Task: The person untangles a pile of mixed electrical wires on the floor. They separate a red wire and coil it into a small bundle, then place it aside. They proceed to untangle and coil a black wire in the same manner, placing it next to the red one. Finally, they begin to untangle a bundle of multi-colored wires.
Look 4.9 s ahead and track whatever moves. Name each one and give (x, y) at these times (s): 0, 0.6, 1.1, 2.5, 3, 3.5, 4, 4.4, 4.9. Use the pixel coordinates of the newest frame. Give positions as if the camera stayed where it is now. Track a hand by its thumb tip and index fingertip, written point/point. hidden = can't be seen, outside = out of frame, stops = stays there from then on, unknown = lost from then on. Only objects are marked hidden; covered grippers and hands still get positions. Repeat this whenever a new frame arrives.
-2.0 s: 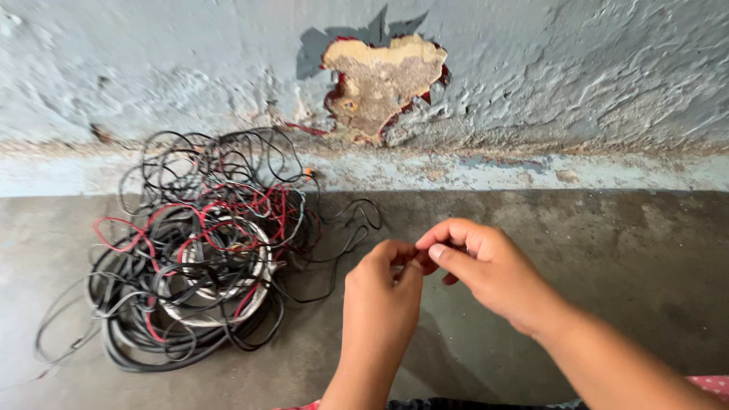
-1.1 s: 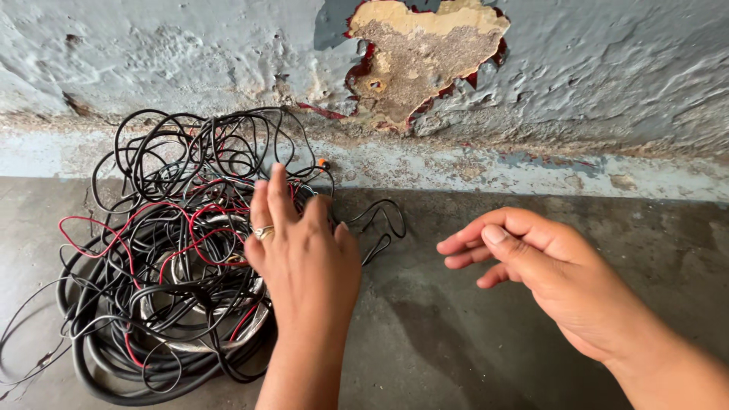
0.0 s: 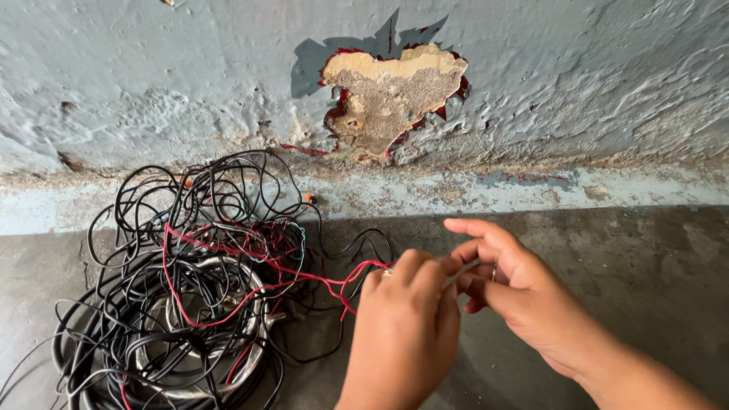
single red wire: (336, 285) (403, 261) (432, 237) (435, 266) (411, 243) (416, 268) (426, 242) (426, 268) (436, 276)
left hand: (447, 293)/(447, 273) (386, 268)/(380, 252) (386, 252)/(376, 264) (384, 285)/(370, 295) (361, 254)/(364, 291) (433, 309)/(434, 293) (408, 294)/(396, 283) (440, 308)/(442, 278) (378, 272)/(363, 268)
right hand: (459, 275)/(446, 230) (481, 250)/(473, 264) (526, 221)/(520, 236) (489, 256)/(499, 254) (485, 254)/(485, 254) (435, 308)/(421, 277) (492, 260)/(481, 242) (449, 306)/(430, 273) (492, 257)/(480, 263)

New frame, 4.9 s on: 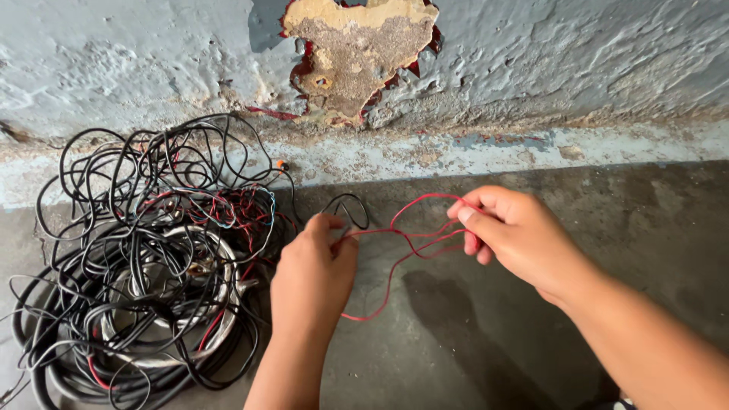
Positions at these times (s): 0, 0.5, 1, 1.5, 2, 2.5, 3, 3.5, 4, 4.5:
single red wire: (408, 237) (431, 217) (400, 221) (399, 234) (407, 244) (409, 264) (379, 266) (389, 292) (413, 296) (392, 262)
left hand: (347, 232)/(332, 229) (325, 261)/(297, 259) (329, 271)/(310, 232) (383, 264)/(379, 233) (386, 242)/(386, 243) (391, 244)/(390, 240) (339, 221)/(341, 217) (382, 252)/(379, 239) (405, 265)/(407, 271) (374, 220)/(391, 215)
right hand: (460, 213)/(449, 220) (505, 191)/(498, 201) (448, 245)/(436, 219) (433, 247)/(415, 244) (419, 267)/(422, 268) (421, 268)/(410, 249) (461, 238)/(466, 213) (409, 274)/(395, 273) (445, 227)/(439, 222) (405, 264)/(409, 266)

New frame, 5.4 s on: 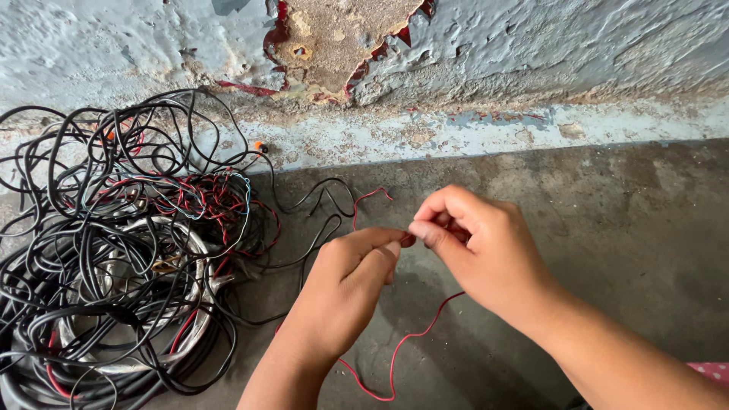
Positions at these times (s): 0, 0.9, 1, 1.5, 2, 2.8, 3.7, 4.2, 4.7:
single red wire: (408, 335) (367, 199) (382, 209) (381, 222) (367, 255) (388, 231) (367, 203) (392, 234) (362, 230)
left hand: (390, 251)/(401, 244) (395, 226)/(366, 192) (401, 230)/(382, 208) (354, 199)/(403, 227) (339, 194)/(347, 192) (342, 194)/(414, 234) (397, 227)/(371, 203) (362, 202)/(423, 238) (329, 194)/(363, 194)
right hand: (415, 226)/(421, 221) (400, 258)/(399, 255) (411, 241)/(405, 234) (424, 218)/(412, 216) (402, 267)/(386, 254) (422, 220)/(414, 230) (417, 252)/(416, 251) (422, 215)/(420, 224) (401, 279)/(379, 273)

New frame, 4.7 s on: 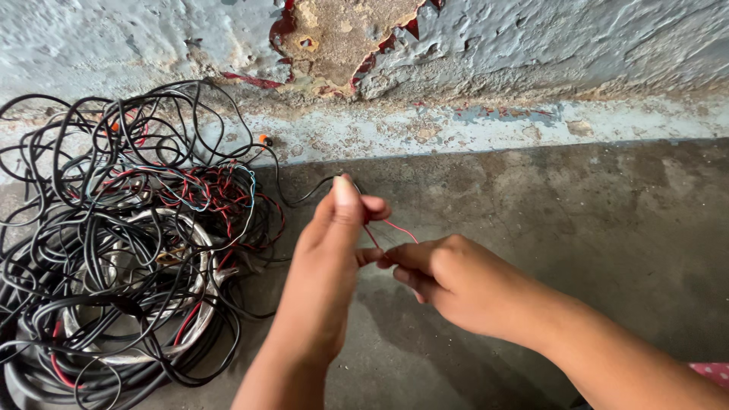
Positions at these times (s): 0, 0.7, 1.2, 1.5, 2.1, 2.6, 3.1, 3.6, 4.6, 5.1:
single red wire: (369, 225) (406, 217) (378, 197) (358, 192) (378, 205) (395, 227) (349, 211) (370, 199) (353, 237) (428, 234)
left hand: (338, 188)/(371, 189) (422, 223)/(406, 248) (367, 196)/(401, 207) (369, 197)/(391, 206) (408, 226)/(383, 218) (366, 196)/(413, 243) (298, 183)/(361, 187) (398, 215)/(379, 215) (327, 188)/(359, 199) (418, 226)/(418, 251)
right hand: (407, 275)/(386, 269) (417, 229)/(423, 227) (413, 231)/(403, 228) (398, 262)/(378, 250) (405, 252)/(403, 250) (420, 222)/(411, 231) (394, 265)/(378, 255) (419, 246)/(416, 247) (416, 280)/(395, 272) (430, 222)/(421, 218)

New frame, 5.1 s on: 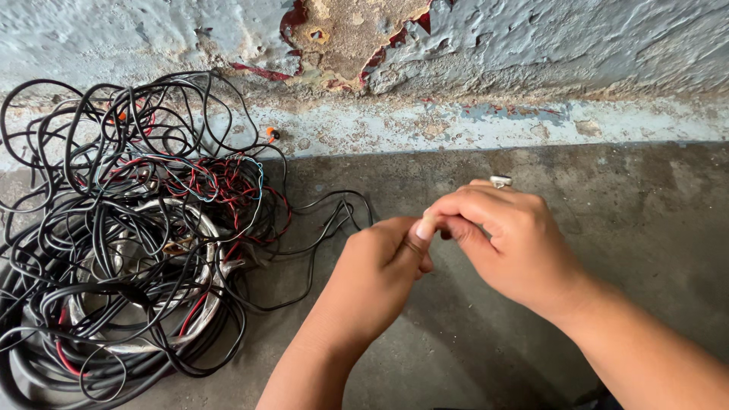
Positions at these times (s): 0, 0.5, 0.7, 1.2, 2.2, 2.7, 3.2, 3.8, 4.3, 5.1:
single red wire: (439, 231) (429, 225) (426, 224) (429, 222) (415, 223) (405, 236) (424, 264) (426, 258) (422, 254) (408, 249)
left hand: (428, 223)/(426, 249) (436, 234)/(440, 252) (431, 234)/(435, 257) (419, 215)/(427, 238) (403, 202)/(410, 216) (399, 209)/(405, 221) (418, 236)/(413, 240) (417, 230)/(410, 236) (415, 228)/(404, 237) (414, 223)/(403, 230)
right hand: (441, 219)/(432, 215) (443, 218)/(431, 211) (437, 230)/(418, 219) (418, 246)/(413, 233) (427, 241)/(438, 222) (417, 244)/(415, 233) (428, 224)/(435, 226) (426, 220)/(416, 228) (416, 242)/(406, 228) (416, 234)/(410, 245)

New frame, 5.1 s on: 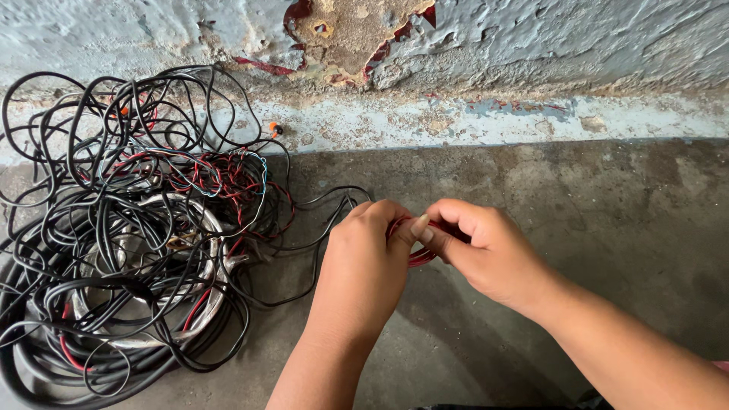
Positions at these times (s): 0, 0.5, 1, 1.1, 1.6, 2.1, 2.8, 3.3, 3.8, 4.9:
single red wire: (412, 246) (422, 252) (428, 256) (431, 253) (429, 252) (425, 249) (419, 227) (419, 224) (424, 236) (433, 227)
left hand: (418, 220)/(407, 227) (408, 212)/(410, 244) (417, 219)/(413, 241) (419, 226)/(413, 242) (416, 217)/(406, 234) (416, 216)/(408, 226) (406, 224)/(405, 217) (402, 223)/(403, 218) (396, 232)/(384, 217) (396, 252)/(378, 233)
right hand: (420, 232)/(414, 242) (418, 238)/(426, 227) (428, 231)/(432, 231) (434, 224)/(433, 224) (429, 223)/(423, 221) (429, 229)/(423, 223) (439, 220)/(438, 217) (444, 214)/(429, 206) (443, 230)/(441, 227) (442, 249)/(431, 232)

